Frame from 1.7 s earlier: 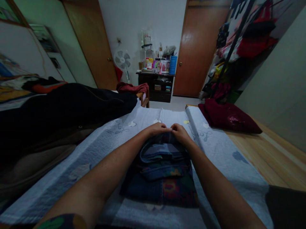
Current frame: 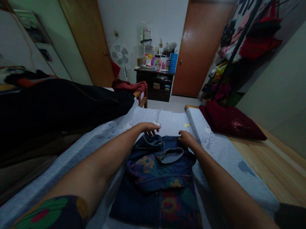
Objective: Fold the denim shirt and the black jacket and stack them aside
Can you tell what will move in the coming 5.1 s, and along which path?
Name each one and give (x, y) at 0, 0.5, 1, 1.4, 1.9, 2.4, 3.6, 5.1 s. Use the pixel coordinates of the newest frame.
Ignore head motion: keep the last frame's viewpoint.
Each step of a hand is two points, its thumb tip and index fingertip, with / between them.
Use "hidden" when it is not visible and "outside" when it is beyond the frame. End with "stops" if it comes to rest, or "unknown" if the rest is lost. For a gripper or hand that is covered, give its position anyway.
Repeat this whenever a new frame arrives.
blue floral denim shirt: (158, 181) (158, 182) (158, 182) (158, 181) (158, 177) (159, 178) (158, 176) (158, 175)
left hand: (161, 131)/(158, 134) (145, 137)/(146, 128) (124, 179)/(141, 155) (140, 146)/(142, 145) (139, 138)/(138, 133) (162, 153)/(158, 141) (152, 148)/(151, 138) (158, 189)/(155, 171)
right hand: (180, 138)/(179, 135) (189, 158)/(184, 142) (192, 167)/(182, 152) (186, 148)/(184, 150) (187, 144)/(187, 140) (164, 149)/(169, 140) (164, 149)/(168, 140) (171, 184)/(171, 169)

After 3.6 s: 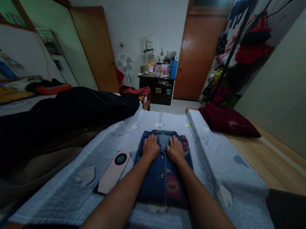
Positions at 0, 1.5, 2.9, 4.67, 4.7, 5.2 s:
blue floral denim shirt: (163, 169) (163, 171) (162, 173) (160, 176) (160, 176) (161, 172)
left hand: (157, 144)/(156, 136) (163, 177)/(161, 163) (151, 174)/(148, 162) (147, 161)/(146, 160) (147, 161)/(146, 159) (148, 155)/(150, 154)
right hand: (167, 146)/(171, 138) (174, 173)/(174, 162) (174, 173)/(178, 163) unknown

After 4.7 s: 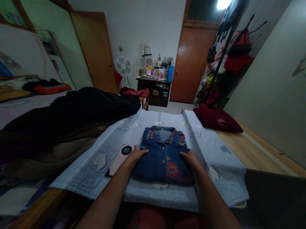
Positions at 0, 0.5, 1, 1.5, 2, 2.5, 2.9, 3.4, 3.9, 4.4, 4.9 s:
blue floral denim shirt: (163, 156) (163, 154) (169, 152) (201, 128) (224, 112) (219, 116) stops
left hand: (150, 149)/(149, 149) (152, 144)/(152, 144) (156, 143)/(157, 134) (189, 121)/(187, 112) (215, 105)/(213, 97) (211, 112)/(208, 110) (214, 115)/(211, 113) (213, 121)/(214, 118) (206, 129)/(205, 123) (165, 147)/(164, 140) (163, 147)/(162, 141)

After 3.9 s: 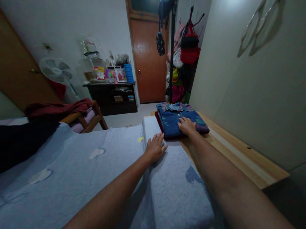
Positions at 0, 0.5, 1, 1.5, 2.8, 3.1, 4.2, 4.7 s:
black jacket with brown collar: (20, 141) (20, 141) (20, 141) (20, 141) hidden hidden hidden outside
left hand: (166, 147)/(165, 135) (92, 215)/(98, 194) (78, 228)/(85, 206) outside/(78, 218) outside outside unknown
right hand: (179, 123)/(179, 119) (139, 154)/(139, 142) (103, 201)/(106, 187) (104, 199)/(107, 188) stops

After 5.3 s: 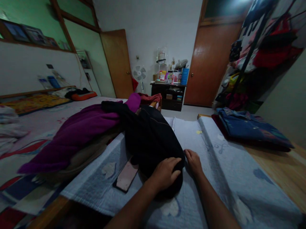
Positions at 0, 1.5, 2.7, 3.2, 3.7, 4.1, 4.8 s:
black jacket with brown collar: (152, 145) (157, 147) (162, 149) (168, 156) (172, 156) (176, 154) (179, 153)
left hand: (177, 169)/(181, 158) (143, 140)/(132, 129) (184, 183)/(188, 175) (157, 155)/(155, 143) (161, 155)/(156, 142) (174, 160)/(173, 145) (179, 164)/(183, 165)
right hand: (186, 151)/(183, 152) (180, 158)/(180, 147) (181, 159)/(182, 145) (185, 155)/(183, 148) (194, 152)/(193, 146) (196, 156)/(195, 146) (193, 162)/(194, 146)

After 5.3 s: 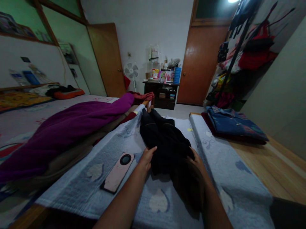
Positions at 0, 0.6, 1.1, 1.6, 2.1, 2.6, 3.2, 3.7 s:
black jacket with brown collar: (170, 151) (171, 153) (162, 159) (162, 154) stops
left hand: (158, 148)/(157, 146) (148, 142)/(149, 141) (130, 141)/(124, 136) (151, 168)/(156, 160) (148, 167)/(150, 160) (147, 166)/(148, 162) (131, 192)/(147, 172) (137, 179)/(148, 168)
right hand: (187, 156)/(187, 146) (194, 153)/(194, 147) (199, 157)/(204, 148) (174, 165)/(175, 154) (184, 160)/(181, 157) (203, 143)/(201, 136) (195, 169)/(187, 155) (198, 180)/(185, 167)

